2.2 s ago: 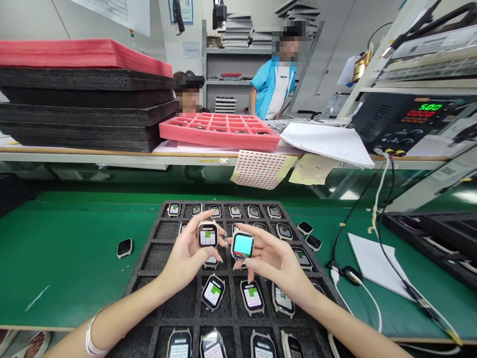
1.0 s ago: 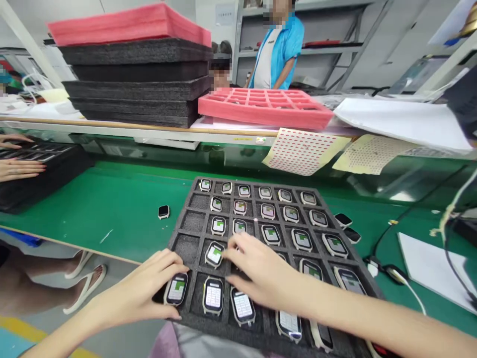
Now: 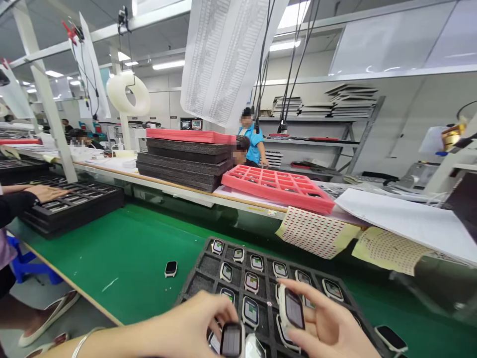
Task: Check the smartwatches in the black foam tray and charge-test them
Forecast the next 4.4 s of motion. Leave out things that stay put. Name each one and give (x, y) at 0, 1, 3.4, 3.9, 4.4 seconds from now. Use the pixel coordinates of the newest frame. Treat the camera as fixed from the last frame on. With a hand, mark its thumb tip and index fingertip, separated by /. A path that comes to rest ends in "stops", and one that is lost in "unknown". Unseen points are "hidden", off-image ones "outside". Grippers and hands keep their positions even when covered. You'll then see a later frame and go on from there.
silver smartwatch: (231, 339) (272, 291) hidden hidden (236, 250)
silver smartwatch: (291, 308) (307, 309) hidden hidden (297, 299)
left hand: outside/(235, 328) (270, 301)/(276, 276) unknown
right hand: (285, 312)/(279, 272) (303, 298)/(292, 285) unknown

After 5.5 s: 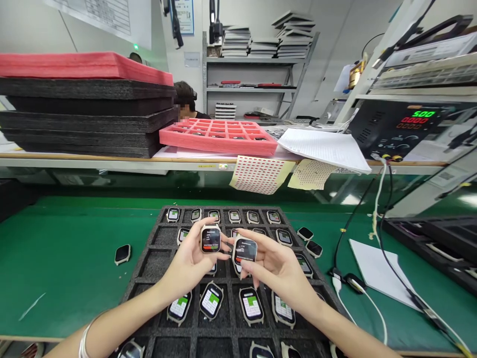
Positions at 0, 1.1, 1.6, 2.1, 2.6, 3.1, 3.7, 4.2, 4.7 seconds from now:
silver smartwatch: (211, 239) (208, 240) (200, 249) outside outside stops
silver smartwatch: (245, 251) (242, 256) (235, 265) outside outside stops
silver smartwatch: (262, 352) (262, 352) (262, 352) (262, 352) (262, 352) outside outside (235, 246) (213, 239)
silver smartwatch: (291, 352) (291, 352) (291, 352) outside outside outside outside (296, 267) (247, 245)
left hand: (225, 249)/(219, 218) (221, 252)/(216, 219) (217, 267)/(207, 222) outside outside/(186, 355) outside outside/(263, 357) (236, 255)/(235, 234) (211, 255)/(220, 225)
right hand: (242, 260)/(237, 229) (242, 265)/(236, 232) (235, 284)/(228, 238) outside/(195, 344) outside/(280, 357) outside/(280, 343) outside (293, 282)/(280, 247) (242, 262)/(240, 231)

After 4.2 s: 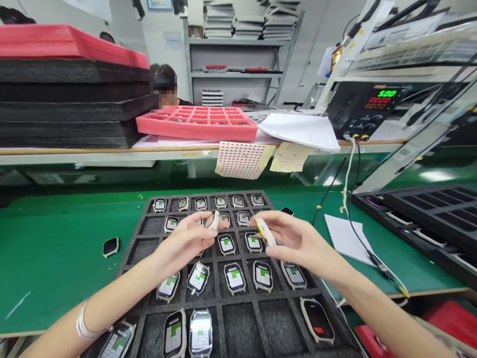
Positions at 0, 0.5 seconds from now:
silver smartwatch: (213, 222) (194, 219)
silver smartwatch: (265, 233) (226, 221)
left hand: (217, 232)/(217, 214) (196, 234)/(204, 207)
right hand: (265, 248)/(257, 220) (224, 237)/(223, 211)

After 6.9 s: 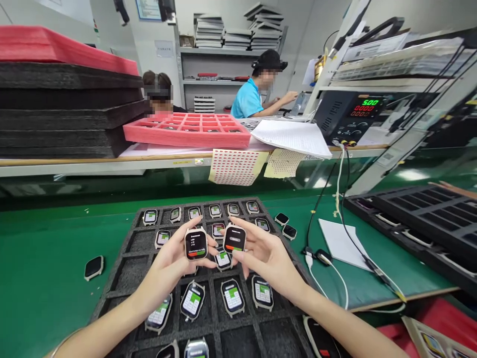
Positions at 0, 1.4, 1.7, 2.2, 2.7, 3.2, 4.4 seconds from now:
silver smartwatch: (196, 245) (199, 252) (200, 253) (200, 253) (199, 252) (207, 262) outside
silver smartwatch: (235, 239) (231, 248) (231, 251) (233, 257) (231, 253) (256, 300) (277, 347)
silver smartwatch: (320, 339) (320, 339) (320, 339) (320, 339) (320, 339) hidden (297, 307)
left hand: (201, 254)/(204, 216) (213, 265)/(211, 222) (214, 260)/(210, 223) (212, 252)/(215, 230) (213, 268)/(211, 224) (222, 280)/(212, 226) (246, 326)/(249, 280)
right hand: (235, 252)/(230, 216) (234, 260)/(226, 225) (234, 264)/(226, 229) (236, 257)/(225, 237) (233, 266)/(224, 232) (261, 325)/(244, 278) (293, 336)/(275, 272)

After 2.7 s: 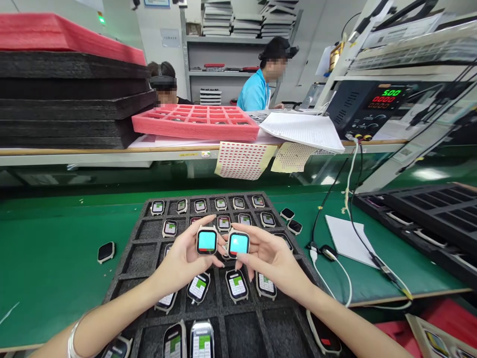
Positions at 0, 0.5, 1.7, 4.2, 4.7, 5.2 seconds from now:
silver smartwatch: (207, 241) (214, 250) (244, 341) stops
silver smartwatch: (238, 244) (261, 288) (282, 334) stops
silver smartwatch: (323, 332) hidden (304, 296) hidden hidden (291, 217)
left hand: (220, 256)/(219, 216) (229, 268)/(219, 217) (252, 311)/(255, 270) (218, 251)/(222, 241) (219, 252)/(222, 246) (219, 253)/(222, 248)
right hand: (240, 255)/(232, 223) (266, 312)/(250, 267) (298, 322)/(282, 263) unknown

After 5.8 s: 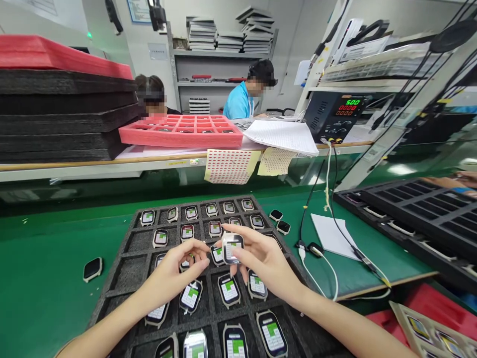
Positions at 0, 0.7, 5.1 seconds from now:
silver smartwatch: (233, 247) (232, 250) (55, 311)
black foam tray of smartwatches: (206, 272) (206, 272) outside
left hand: (207, 259)/(211, 253) (208, 260)/(211, 255) outside
right hand: (231, 248)/(223, 224) (236, 253)/(224, 224) (84, 255)/(97, 237)

